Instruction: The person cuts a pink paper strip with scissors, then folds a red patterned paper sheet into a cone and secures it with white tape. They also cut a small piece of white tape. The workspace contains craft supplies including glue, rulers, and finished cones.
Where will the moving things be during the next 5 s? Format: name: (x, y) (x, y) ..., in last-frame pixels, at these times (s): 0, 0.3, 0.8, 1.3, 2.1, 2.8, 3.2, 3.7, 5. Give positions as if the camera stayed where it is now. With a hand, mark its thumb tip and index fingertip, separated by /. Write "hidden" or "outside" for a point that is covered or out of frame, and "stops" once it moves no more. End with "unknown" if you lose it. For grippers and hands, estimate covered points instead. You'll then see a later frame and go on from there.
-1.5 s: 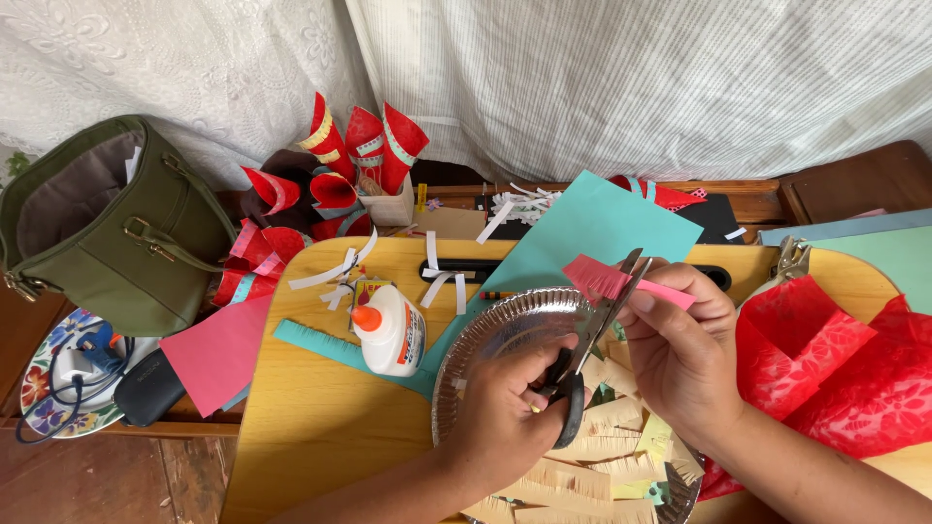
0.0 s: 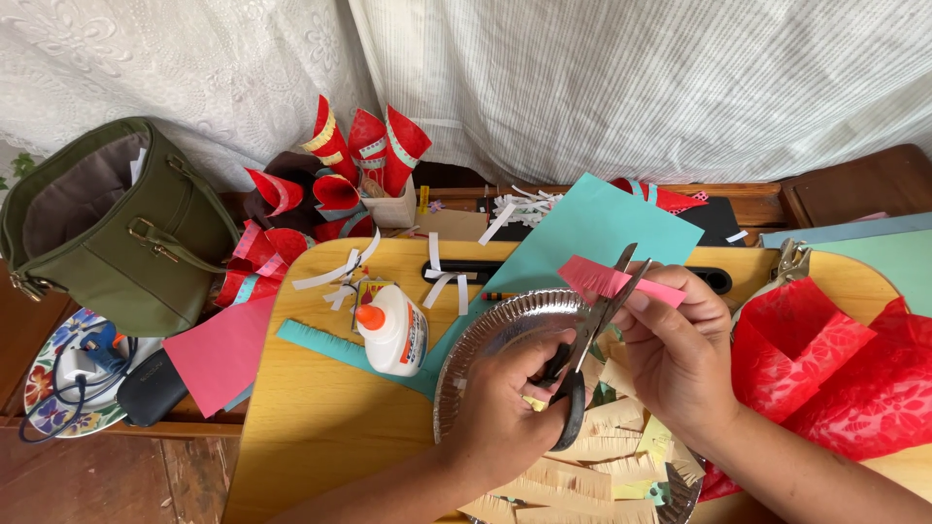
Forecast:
left hand: (579, 386)/(590, 364) (580, 381)/(588, 362) (581, 383)/(588, 351) (579, 382)/(587, 348) (577, 382)/(588, 348) (580, 385)/(589, 346) (580, 386)/(586, 348) (589, 388)/(585, 354) (589, 392)/(583, 343)

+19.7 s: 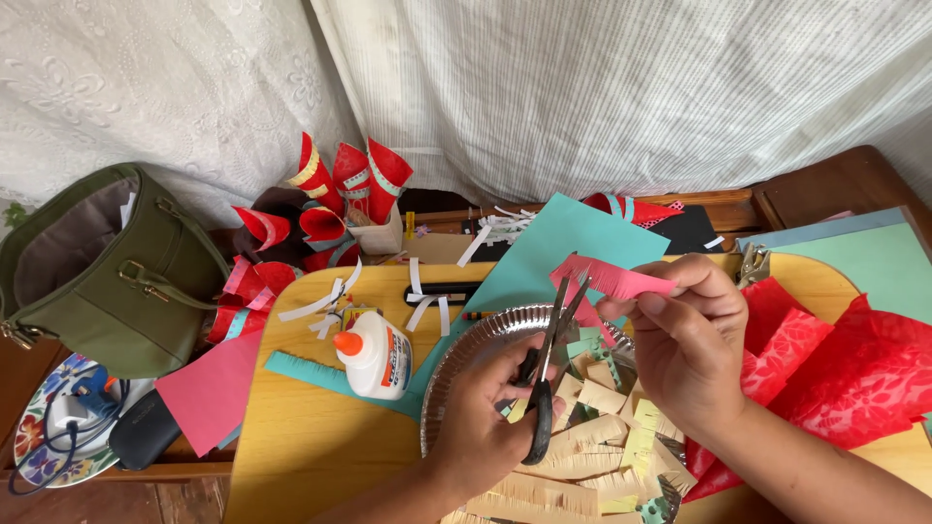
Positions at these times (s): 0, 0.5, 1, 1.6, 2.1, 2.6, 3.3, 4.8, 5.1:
pink fringed paper strip: (601, 277) (600, 273) (569, 293) (560, 301) (557, 300) (557, 301) (559, 301) stops
left hand: (562, 403)/(552, 340) (567, 413)/(553, 346) (560, 403)/(552, 350) (558, 403)/(552, 354) (553, 400)/(556, 363) (555, 400)/(550, 348) (553, 396)/(558, 361) (560, 405)/(545, 337) (558, 408)/(544, 336)
right hand: (649, 297)/(655, 291) (644, 292)/(647, 286) (616, 307)/(618, 302) (608, 314)/(609, 306) (605, 314)/(607, 305) (603, 314)/(604, 307) (604, 313)/(604, 307) (613, 310)/(610, 309) (614, 314)/(612, 305)

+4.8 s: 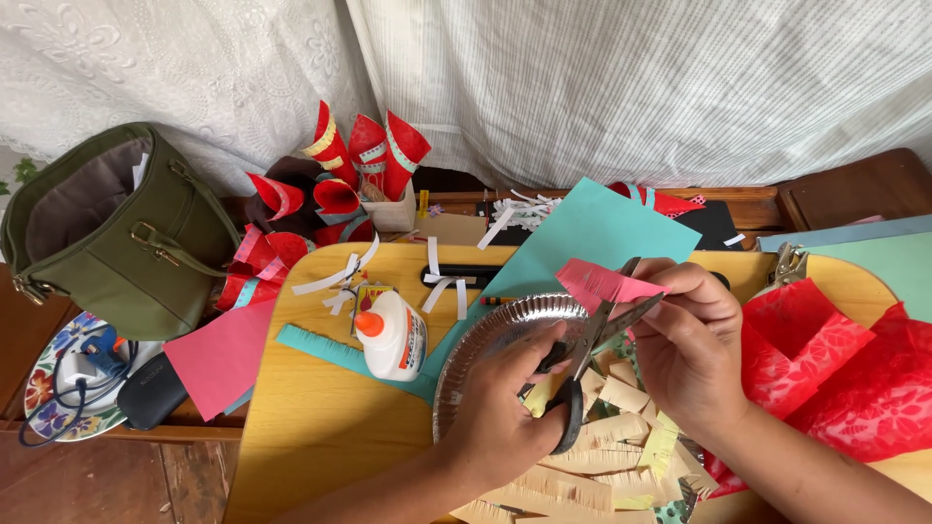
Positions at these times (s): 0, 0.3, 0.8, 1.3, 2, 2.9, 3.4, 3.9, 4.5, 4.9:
black-handled scissors: (588, 335) (588, 337) (567, 321) (585, 324) (587, 335) (585, 331) (588, 332) (597, 331) (589, 322) (596, 327)
pink fringed paper strip: (600, 285) (594, 289) (603, 286) (603, 272) (588, 290) (588, 285) (588, 288) (599, 287) (591, 265) (605, 274)
left hand: (581, 397)/(571, 326) (580, 400)/(570, 326) (575, 383)/(565, 326) (581, 388)/(576, 332) (585, 389)/(583, 331) (581, 384)/(585, 340) (583, 390)/(586, 337) (593, 394)/(590, 345) (586, 387)/(568, 299) (592, 393)/(578, 308)
right hand: (646, 303)/(645, 301) (646, 307)/(645, 298) (647, 303)/(654, 301) (646, 296)/(647, 294) (634, 307)/(637, 303) (627, 309)/(634, 300) (627, 311)/(632, 307) (639, 305)/(641, 303) (648, 292)/(649, 285) (650, 300)/(651, 289)

